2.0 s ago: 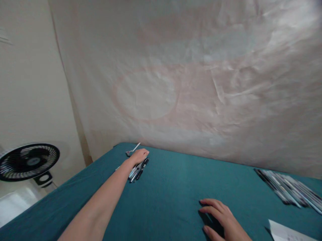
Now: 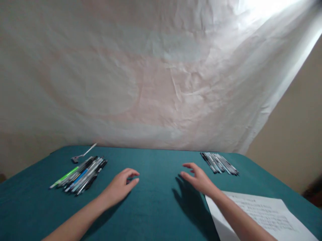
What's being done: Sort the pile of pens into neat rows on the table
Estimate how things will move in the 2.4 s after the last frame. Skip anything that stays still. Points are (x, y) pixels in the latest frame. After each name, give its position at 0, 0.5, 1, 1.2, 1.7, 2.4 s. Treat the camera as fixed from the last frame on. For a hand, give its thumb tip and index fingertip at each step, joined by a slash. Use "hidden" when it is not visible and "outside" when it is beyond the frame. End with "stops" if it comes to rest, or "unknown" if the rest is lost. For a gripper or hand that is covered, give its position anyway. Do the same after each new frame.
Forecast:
bunch of grey and white pens: (219, 163) (215, 160) (219, 162) (221, 162) (190, 169) (117, 181)
left hand: (138, 178)/(140, 175) (144, 193)/(148, 190) (144, 193)/(148, 191) (145, 194)/(149, 192) (153, 196)/(156, 192) (129, 169)/(130, 173)
right hand: (185, 172)/(185, 165) (208, 159)/(221, 156) (215, 163)/(217, 159) (220, 166)/(219, 164) (188, 171)/(187, 171) (143, 216)/(142, 206)

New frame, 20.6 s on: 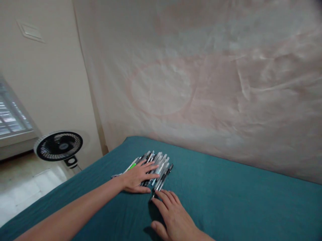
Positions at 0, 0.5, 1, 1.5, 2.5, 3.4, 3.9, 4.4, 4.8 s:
bunch of grey and white pens: (159, 169) (160, 165) (163, 162) (162, 161) (160, 164) (162, 159) (159, 156) (156, 158) (156, 158)
pile of mixed green, blue and black pens: (140, 166) (140, 166) (140, 166) (138, 165) (141, 164) (143, 160) (140, 159) stops
clear pen with black grip: (164, 179) (168, 174) (172, 166) (173, 167) (173, 167) (173, 167) (173, 167) (174, 159) (172, 156)
small dark pen cap: (171, 168) (171, 168) (173, 162) (173, 160) (173, 160) (173, 160) (171, 157) (170, 155) (170, 152)
left hand: (149, 193)/(160, 177) (166, 208)/(177, 197) (166, 182)/(174, 176) (163, 172)/(168, 163) (144, 174)/(141, 158) (171, 182)/(174, 166) (166, 170)/(170, 161) (169, 163)/(168, 158) (171, 157)/(168, 154)
right hand: (153, 228)/(151, 200) (166, 208)/(164, 212) (169, 206)/(169, 214) (167, 206)/(169, 214) (167, 209)/(169, 219) (167, 210)/(168, 217) (167, 210)/(168, 218) (167, 209)/(169, 215) (180, 182)/(180, 192)

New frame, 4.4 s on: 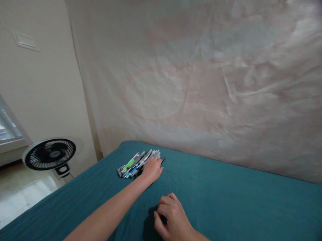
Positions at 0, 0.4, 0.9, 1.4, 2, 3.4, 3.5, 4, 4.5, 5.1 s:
clear pen with black grip: (161, 163) (161, 160) (171, 162) (185, 174) (182, 185) (166, 182) (165, 180) (162, 174) (160, 174) (158, 173)
small dark pen cap: (164, 159) (164, 157) (180, 158) (190, 167) (188, 172) (184, 167) (183, 163) (175, 159) (177, 159) (172, 159)
left hand: (163, 168)/(162, 163) (165, 161)/(162, 159) (177, 163)/(174, 164) (190, 169)/(190, 172) (186, 170)/(188, 175) (181, 172)/(185, 173) (180, 172)/(184, 172) (177, 170)/(181, 169) stops
right hand: (159, 215)/(161, 222) (172, 187)/(172, 197) (188, 166)/(186, 170) (192, 162)/(190, 169) (187, 165)/(187, 173) (187, 161)/(185, 165) (183, 160)/(183, 164) (175, 157)/(176, 158) (176, 162)/(175, 157) (174, 157)/(176, 155)

